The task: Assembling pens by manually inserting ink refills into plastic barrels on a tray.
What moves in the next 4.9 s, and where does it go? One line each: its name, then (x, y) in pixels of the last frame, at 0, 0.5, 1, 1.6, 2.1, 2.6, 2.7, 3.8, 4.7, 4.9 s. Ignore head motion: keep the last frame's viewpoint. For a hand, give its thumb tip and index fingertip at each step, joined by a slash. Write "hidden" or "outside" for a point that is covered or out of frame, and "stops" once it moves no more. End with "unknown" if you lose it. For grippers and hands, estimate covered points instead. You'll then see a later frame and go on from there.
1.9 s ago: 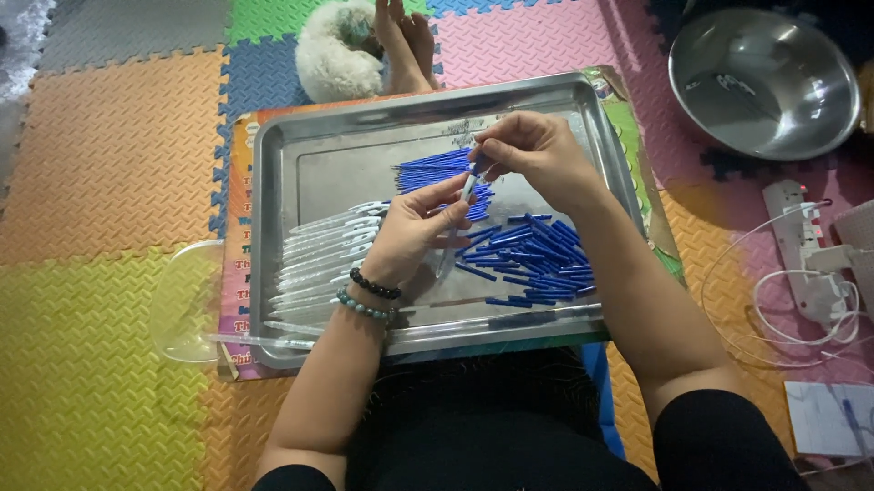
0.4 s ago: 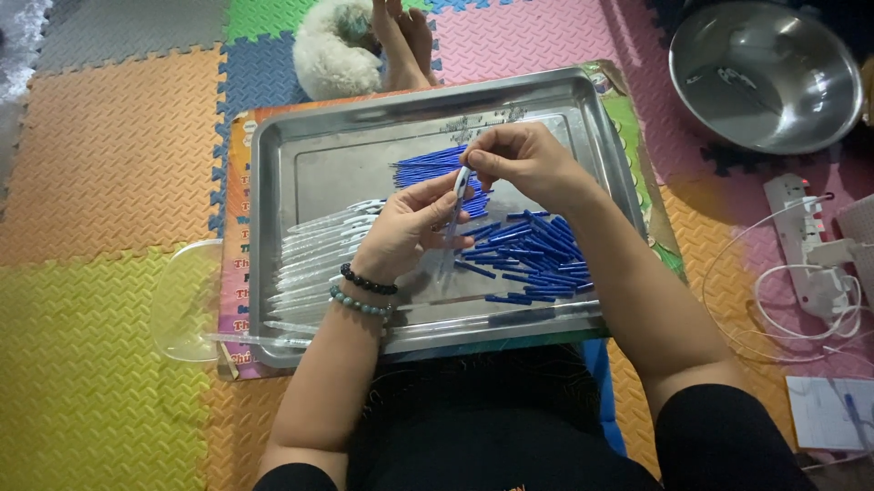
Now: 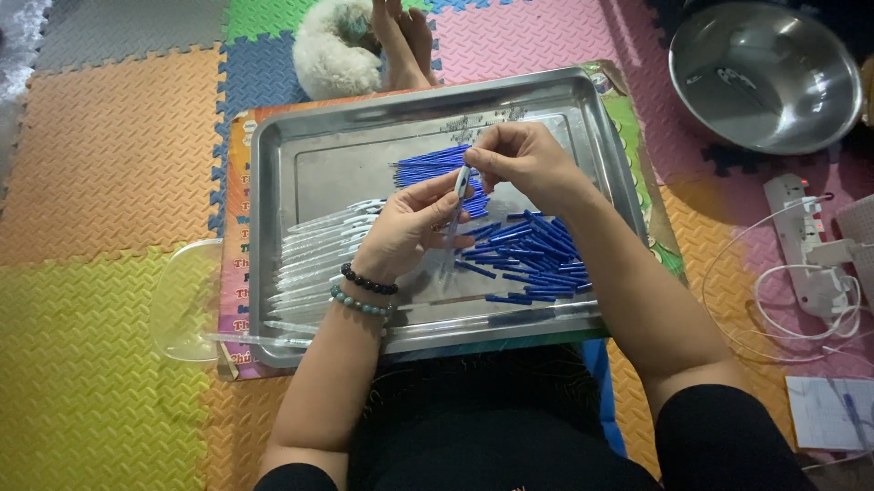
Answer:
clear pen with white clip: (455, 211) (459, 212) (460, 212) (461, 210) (463, 195) stops
left hand: (455, 197)/(462, 172) (458, 200)/(463, 175) (460, 200)/(467, 174) (456, 197)/(464, 175) (465, 215)/(470, 184) (466, 215)/(474, 190) (465, 216)/(473, 191) (461, 219)/(468, 188) stops
right hand: (469, 153)/(472, 161) (466, 158)/(477, 164) (467, 155)/(476, 164) (467, 147)/(472, 160) (482, 134)/(484, 144) (483, 135)/(477, 143) (483, 136)/(475, 142) (487, 143)/(476, 140) stops

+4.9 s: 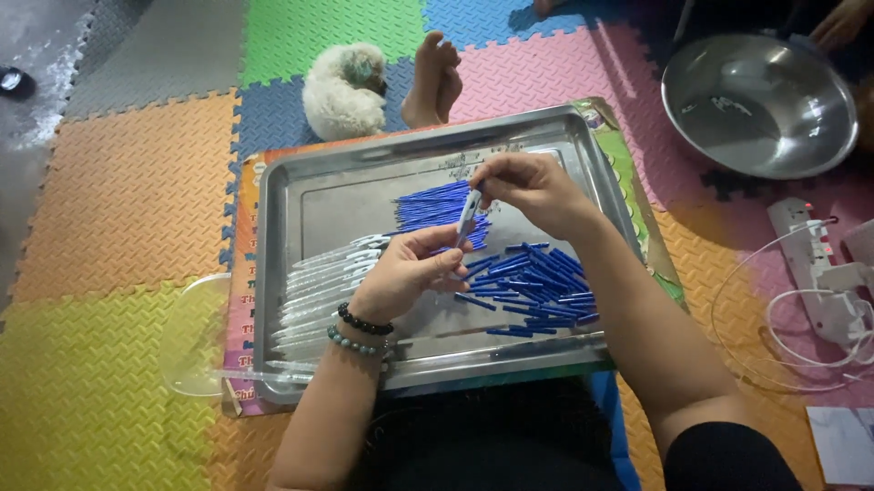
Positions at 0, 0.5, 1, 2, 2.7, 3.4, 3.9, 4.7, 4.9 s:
clear pen with white clip: (462, 232) (463, 230) (465, 230) (464, 231) (464, 230) (464, 232) (466, 236) (639, 93) hidden
left hand: (455, 254)/(465, 225) (455, 255)/(466, 225) (458, 257)/(468, 227) (457, 254)/(468, 225) (457, 255)/(467, 223) (458, 256)/(468, 224) (462, 260)/(470, 224) (365, 236)/(369, 217) (359, 247)/(371, 246)
right hand: (485, 183)/(475, 181) (481, 181)/(476, 184) (480, 182)/(485, 191) (486, 170)/(483, 180) (484, 178)/(477, 183) (483, 181)/(478, 187) (484, 184)/(493, 195) (682, 89)/(683, 90) (731, 92)/(750, 89)

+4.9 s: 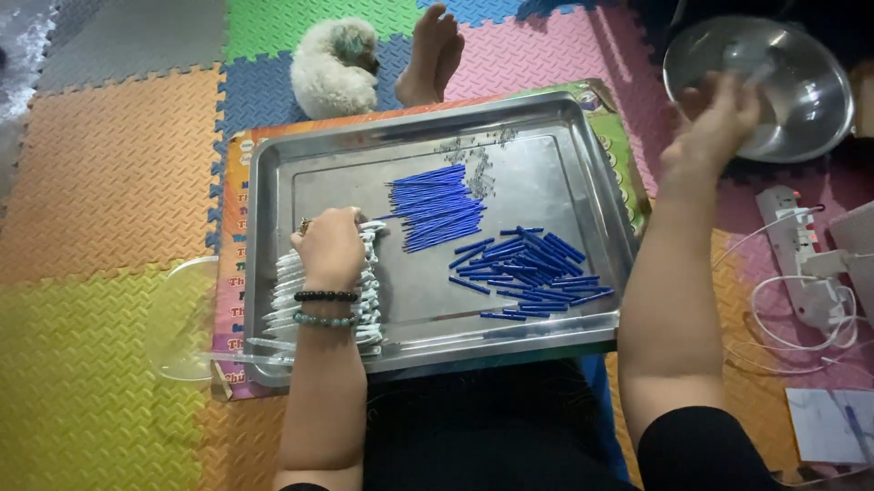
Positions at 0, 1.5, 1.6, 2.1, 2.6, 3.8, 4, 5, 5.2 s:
clear pen barrel with white clip: hidden (383, 204) (395, 201) (385, 187) (404, 210) (415, 216) (403, 211) (410, 228) (413, 229)
left hand: (353, 229)/(364, 228) (389, 203)/(391, 178) (405, 202)/(408, 175) (398, 192)/(394, 159) (407, 203)/(407, 165) (414, 211)/(422, 177) (398, 199)/(403, 172) (409, 207)/(422, 178) (416, 213)/(431, 186)
right hand: (734, 77)/(752, 74) (578, 186)/(593, 190) (585, 192)/(599, 195) (628, 217)/(639, 223) (653, 55)/(674, 34) (431, 174)/(428, 172) (464, 198)/(464, 193) (518, 102)/(526, 104) (507, 110)/(517, 111)

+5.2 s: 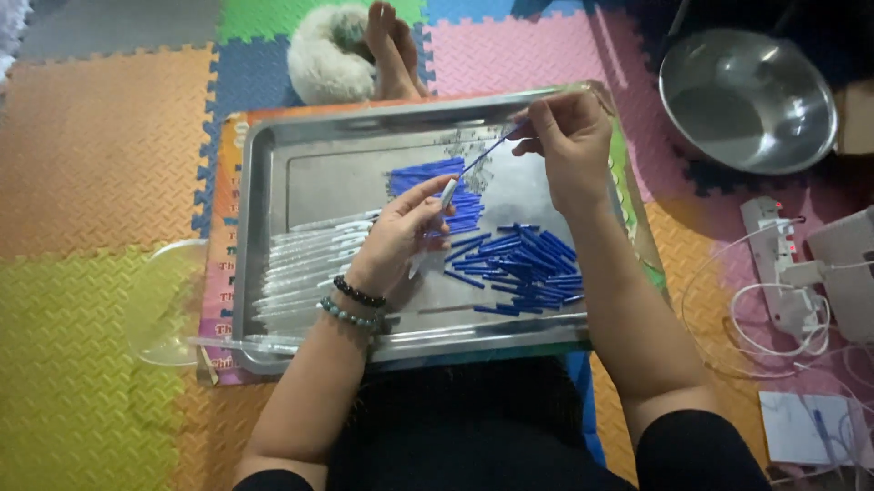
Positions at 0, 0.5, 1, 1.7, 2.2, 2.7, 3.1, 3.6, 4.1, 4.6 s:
clear pen barrel with white clip: (433, 222) (435, 222) (424, 211) (427, 221) (435, 226) (430, 220) (439, 235) (448, 237) (457, 231) (456, 229)
thin blue ink refill: (488, 150) (455, 190) hidden hidden hidden hidden hidden hidden hidden hidden
short dark blue pen tube: hidden hidden hidden (465, 185) (473, 164) (463, 176) (462, 196) (466, 186) hidden hidden
left hand: (438, 207)/(452, 180) (437, 210)/(447, 182) (415, 195)/(412, 158) (421, 194)/(423, 168) (437, 202)/(443, 181) (437, 204)/(441, 184) (451, 217)/(456, 199) (455, 218)/(464, 204) stops
right hand: (537, 109)/(545, 111) (461, 159)/(460, 158) (463, 261)/(465, 256) (469, 214)/(461, 174) (470, 182)/(469, 144) (468, 181)/(463, 172) (467, 199)/(464, 189) (471, 174)/(469, 162) (475, 164)/(480, 154) (484, 161)/(475, 153)

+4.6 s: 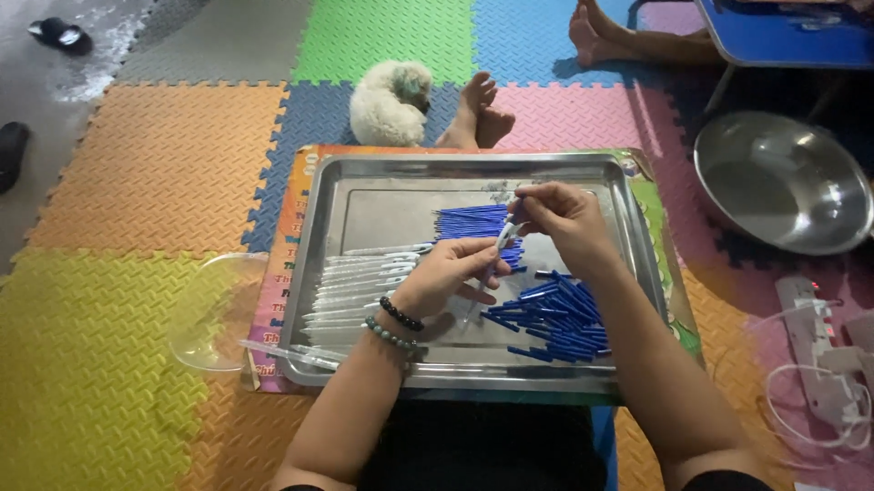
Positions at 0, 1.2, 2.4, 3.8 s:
left hand: (494, 251)/(505, 238) (489, 250)/(503, 237) (494, 266)/(506, 240) (404, 241)/(405, 241)
right hand: (526, 201)/(518, 193) (515, 217)/(515, 218) (517, 211)/(514, 212) unknown

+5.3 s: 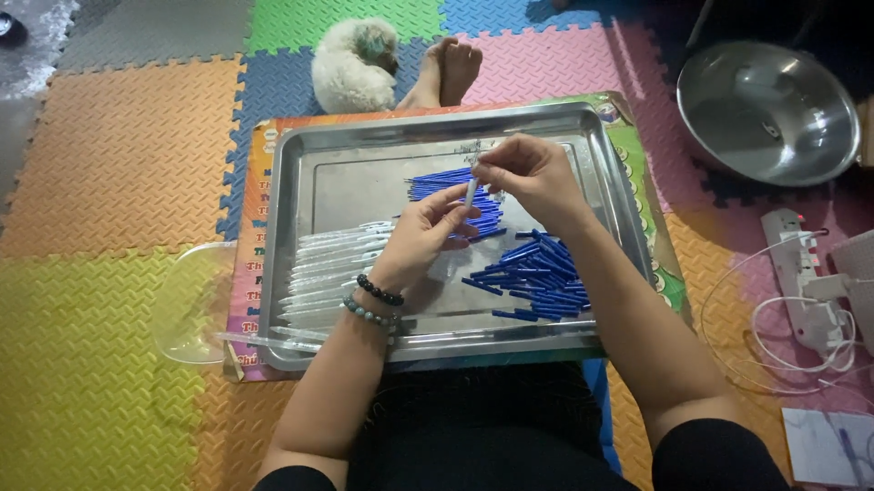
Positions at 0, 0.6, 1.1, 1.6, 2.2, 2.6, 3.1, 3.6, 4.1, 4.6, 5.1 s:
clear pen barrel with white clip: (464, 211) (442, 207) (451, 228) (460, 238) (447, 213) (446, 225) (451, 226) (458, 230) stops
thin blue ink refill: hidden hidden (507, 156) (498, 173) hidden hidden hidden hidden hidden hidden hidden
left hand: (464, 209)/(471, 183) (441, 195)/(446, 174) (452, 207)/(458, 184) (468, 222)/(479, 196) (443, 195)/(452, 168) (447, 204)/(457, 180) (453, 208)/(464, 181) (461, 213)/(472, 187) (464, 213)/(474, 192) stops
right hand: (480, 172)/(481, 161) (492, 225)/(492, 220) (547, 117)/(545, 119) (520, 134)/(519, 132) (502, 234)/(502, 225) (507, 168)/(505, 163) (487, 210)/(479, 190) (487, 163)/(489, 133) (491, 156)/(488, 146) (496, 159)/(495, 157) (484, 176)/(481, 177)

